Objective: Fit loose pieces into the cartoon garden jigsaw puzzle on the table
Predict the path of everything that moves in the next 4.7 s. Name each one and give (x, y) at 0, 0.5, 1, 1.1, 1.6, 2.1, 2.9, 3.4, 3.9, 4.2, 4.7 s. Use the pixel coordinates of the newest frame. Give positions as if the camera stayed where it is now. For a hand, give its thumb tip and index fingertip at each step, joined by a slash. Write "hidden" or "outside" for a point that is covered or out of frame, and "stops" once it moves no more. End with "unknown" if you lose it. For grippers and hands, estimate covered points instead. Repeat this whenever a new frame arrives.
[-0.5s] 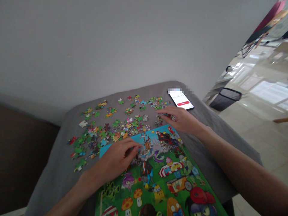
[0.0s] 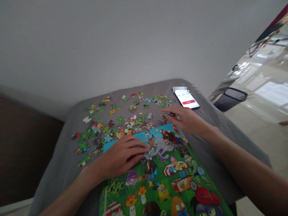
gray patterned jigsaw piece: (147, 151) (151, 152) (151, 152) (151, 152) (153, 153) (153, 153) (151, 154) hidden hidden hidden hidden
brown and blue jigsaw piece: (162, 119) (162, 119) (161, 120) (159, 127) (155, 139) stops
left hand: (143, 156)/(150, 153) (152, 155)/(152, 153) (151, 154)/(152, 152) (152, 154)/(151, 152) (153, 155)/(153, 153) (153, 156)/(153, 154) (151, 157)/(152, 155) (152, 165)/(158, 157) (150, 165)/(155, 159) (150, 162)/(154, 156) (150, 162)/(154, 154)
right hand: (167, 116)/(159, 112) (166, 118)/(158, 116) (165, 121)/(156, 118) (161, 129)/(153, 126) (158, 139)/(150, 140) (157, 140)/(148, 139) (157, 139)/(149, 138) stops

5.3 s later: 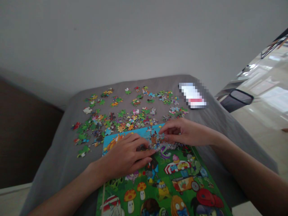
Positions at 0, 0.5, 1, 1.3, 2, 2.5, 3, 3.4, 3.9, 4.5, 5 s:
brown and blue jigsaw piece: (159, 137) (159, 137) (156, 138) (156, 138) (156, 139) (156, 139) (156, 140) (156, 139) (154, 138) (153, 138) (152, 140)
left hand: (152, 159)/(157, 152) (151, 159)/(156, 152) (151, 160)/(155, 152) (151, 160)/(156, 153) (151, 159)/(156, 152) (150, 159)/(155, 153) (149, 160)/(155, 153) (148, 160)/(155, 152) (146, 156)/(152, 148) (145, 145)/(149, 141) (143, 148)/(149, 147)
right hand: (164, 139)/(159, 139) (166, 139)/(168, 142) (168, 145)/(170, 148) (166, 144)/(167, 147) (167, 141)/(168, 145) (166, 143)/(167, 147) (166, 143)/(166, 147) (166, 142)/(165, 144) (164, 138)/(154, 131) (158, 138)/(150, 130) (153, 139)/(150, 139)

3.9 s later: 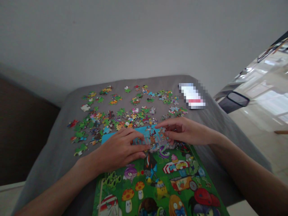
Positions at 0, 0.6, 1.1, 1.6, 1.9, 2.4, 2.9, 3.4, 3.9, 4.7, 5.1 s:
brown and blue jigsaw piece: (154, 137) (152, 137) (151, 139) (150, 139) (149, 139) (150, 134) (153, 133) (152, 132) (153, 131) (152, 130) hidden
left hand: (145, 156)/(151, 148) (144, 144)/(148, 140) (142, 147)/(148, 146) (147, 159)/(152, 152) (148, 158)/(152, 152) (147, 158)/(153, 152) (148, 158)/(152, 152) (151, 160)/(154, 149) (155, 162)/(154, 149) (152, 158)/(156, 145) (148, 155)/(153, 142)
right hand: (163, 137)/(153, 130) (158, 137)/(150, 129) (152, 138)/(149, 138) (151, 138)/(147, 138) (151, 137)/(147, 137) (151, 137)/(148, 129) (160, 136)/(150, 127) (158, 137)/(148, 128) (157, 137)/(149, 126) (158, 141)/(149, 125) (163, 125)/(156, 117)

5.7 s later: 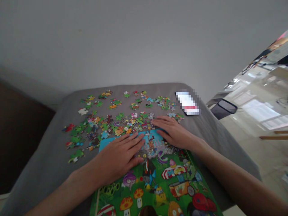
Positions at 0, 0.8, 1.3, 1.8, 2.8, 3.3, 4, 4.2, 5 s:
gray and purple jigsaw piece: hidden hidden hidden (167, 117) (168, 148) (165, 149) (165, 147) stops
right hand: (157, 130)/(149, 124) (165, 119)/(161, 113) (153, 118)/(151, 110) (167, 120)/(160, 115) (170, 157)/(165, 149) (168, 157)/(162, 152) (168, 158)/(163, 146) stops

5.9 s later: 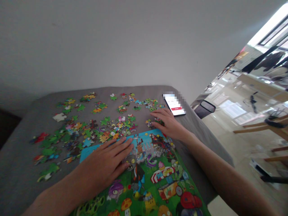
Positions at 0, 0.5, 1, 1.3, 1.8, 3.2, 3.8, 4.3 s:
dark jigsaw piece: (149, 124) (149, 124) (152, 124) (154, 123) (159, 141) (156, 141) (154, 144) (154, 144)
right hand: (153, 123)/(149, 116) (160, 113)/(158, 104) (155, 126)/(151, 123) (156, 122)/(154, 123) (164, 152)/(162, 148) (160, 152)/(160, 148) (159, 163)/(153, 149) (158, 161)/(154, 154)

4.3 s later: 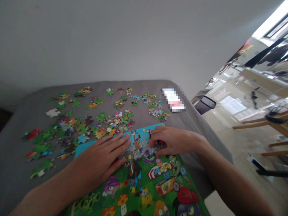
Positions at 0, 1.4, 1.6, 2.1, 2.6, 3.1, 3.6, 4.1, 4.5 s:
light blue jigsaw piece: (158, 112) (158, 113) (158, 113) (156, 114) (144, 130) (144, 129) (147, 128) (149, 127) (146, 130)
right hand: (155, 158)/(152, 150) (158, 115)/(157, 112) (158, 114)/(156, 113) (157, 111)/(154, 113) (144, 133)/(140, 130) (146, 129)/(138, 130) (148, 131)/(142, 123) (150, 127)/(146, 125) (148, 132)/(141, 129)

